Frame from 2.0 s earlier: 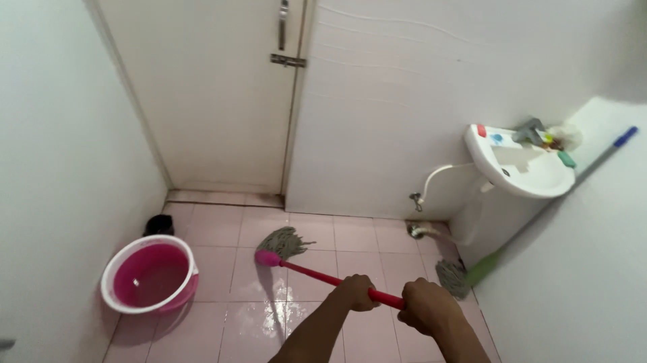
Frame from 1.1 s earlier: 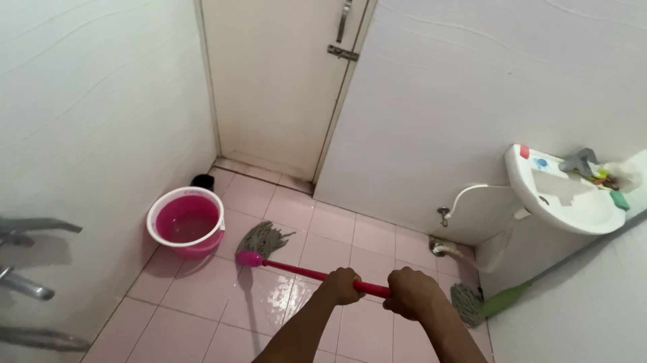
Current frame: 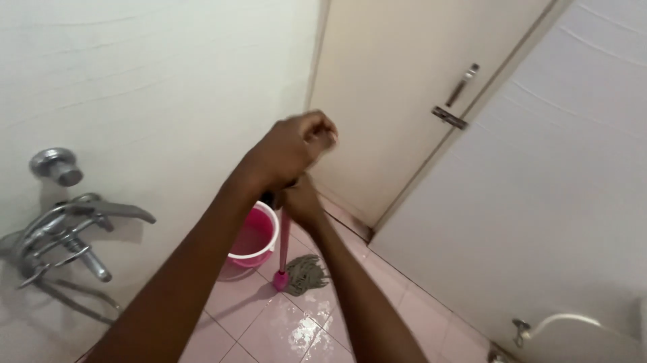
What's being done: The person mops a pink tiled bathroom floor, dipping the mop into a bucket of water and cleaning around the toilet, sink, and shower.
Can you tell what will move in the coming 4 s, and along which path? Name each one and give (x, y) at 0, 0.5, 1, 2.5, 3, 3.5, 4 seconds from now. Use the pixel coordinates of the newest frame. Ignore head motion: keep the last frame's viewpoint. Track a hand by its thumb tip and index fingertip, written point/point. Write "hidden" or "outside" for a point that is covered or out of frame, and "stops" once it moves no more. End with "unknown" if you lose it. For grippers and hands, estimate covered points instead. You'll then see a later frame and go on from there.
red-handled mop with pink socket: (285, 240) (311, 266) (382, 290) (393, 211) (292, 197) (342, 207) (440, 242)
left hand: (321, 134)/(331, 139) (235, 159)/(220, 166) (341, 193)/(330, 198) (338, 105)/(331, 104) (229, 127)/(219, 141) (306, 149)/(296, 156) (417, 186)/(406, 186)
right hand: (278, 175)/(280, 178) (217, 199)/(218, 179) (291, 227)/(294, 208) (309, 120)/(314, 126) (200, 161)/(212, 157) (273, 175)/(281, 168) (378, 198)/(385, 196)

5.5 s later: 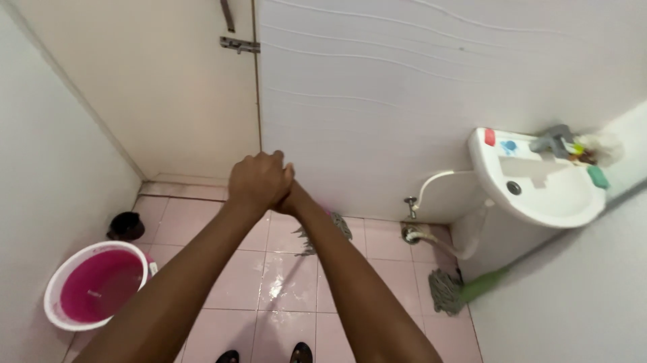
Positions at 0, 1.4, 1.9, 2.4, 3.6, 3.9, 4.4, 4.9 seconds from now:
red-handled mop with pink socket: (330, 218) (302, 266) (322, 246) (339, 243) (341, 344) outside outside outside
left hand: (289, 167)/(274, 167) (386, 242)/(382, 272) (365, 265)/(368, 258) (384, 284)/(378, 277) outside outside outside outside
right hand: (254, 194)/(252, 185) (368, 279)/(377, 274) (357, 267)/(370, 269) (381, 274)/(407, 293) outside outside outside outside

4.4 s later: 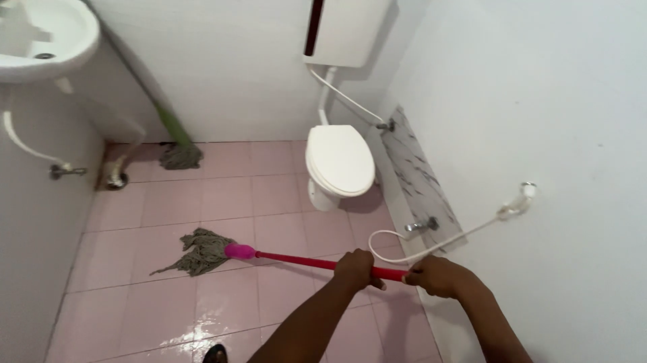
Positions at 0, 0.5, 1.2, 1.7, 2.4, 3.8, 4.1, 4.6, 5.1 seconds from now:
red-handled mop with pink socket: (293, 259) (281, 249) (179, 194) (215, 192) (406, 302) (210, 194) (189, 193) (267, 256) outside
left hand: (383, 292)/(367, 278) (354, 282)/(342, 274) (234, 216)/(227, 211) (277, 221)/(272, 218) outside (283, 205)/(275, 211) (260, 203)/(255, 204) (339, 299)/(336, 297) outside
right hand: (406, 279)/(415, 288) (371, 283)/(382, 286) (224, 211)/(240, 210) (282, 223)/(293, 226) outside (272, 185)/(288, 188) (245, 194)/(263, 191) (358, 320)/(363, 328) outside

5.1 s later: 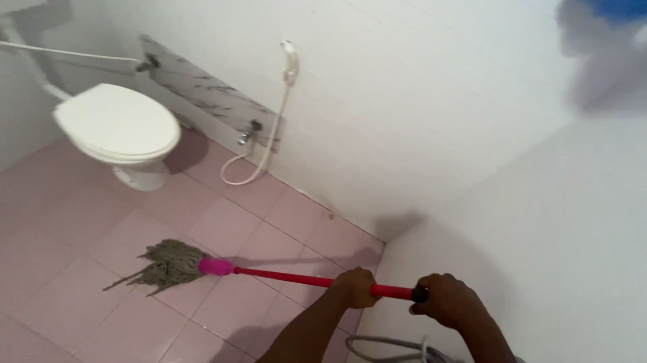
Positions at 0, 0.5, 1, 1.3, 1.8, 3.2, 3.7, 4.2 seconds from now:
red-handled mop with pink socket: (283, 276) (278, 272) (161, 223) (46, 218) outside outside (149, 230) (150, 224)
left hand: (379, 300)/(369, 299) (366, 306)/(361, 306) (251, 239)/(247, 242) (154, 230)/(149, 232) (57, 216)/(55, 218) (100, 219)/(96, 220) (244, 268)/(249, 265) (221, 281)/(219, 278)
right hand: (412, 313)/(422, 303) (405, 315)/(409, 312) (256, 243)/(268, 234) (132, 233)/(143, 222) (17, 209)/(20, 201) (52, 220)/(62, 212) (251, 277)/(256, 254) unknown

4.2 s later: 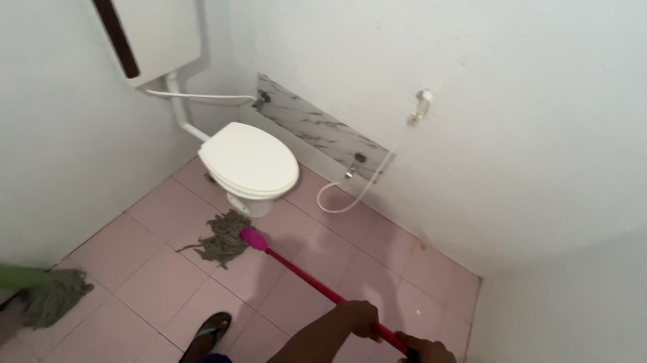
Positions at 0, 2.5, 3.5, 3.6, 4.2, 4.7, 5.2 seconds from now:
red-handled mop with pink socket: (301, 274) outside (356, 252) (361, 270) outside outside (387, 307)
left hand: (380, 345)/(368, 338) outside (376, 334)/(374, 330) (387, 361)/(386, 355) outside outside outside

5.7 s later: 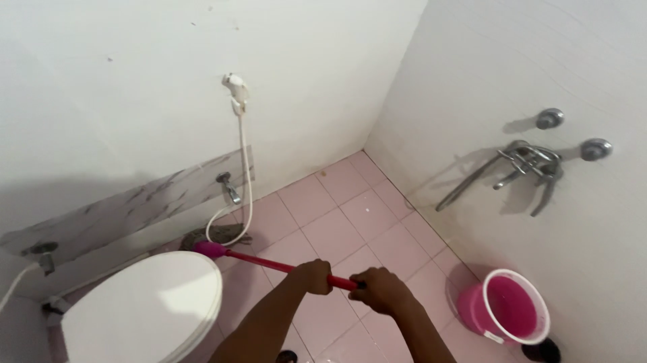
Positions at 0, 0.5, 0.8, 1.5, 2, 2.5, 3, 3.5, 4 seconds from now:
red-handled mop with pink socket: (263, 262) (352, 332) outside (406, 340) (329, 229) (341, 276) outside outside outside
left hand: (329, 288)/(325, 281) outside outside outside (366, 288)/(363, 282) (392, 346)/(390, 341) outside outside outside
right hand: (352, 298)/(353, 286) outside outside outside (392, 298)/(396, 296) outside outside outside outside

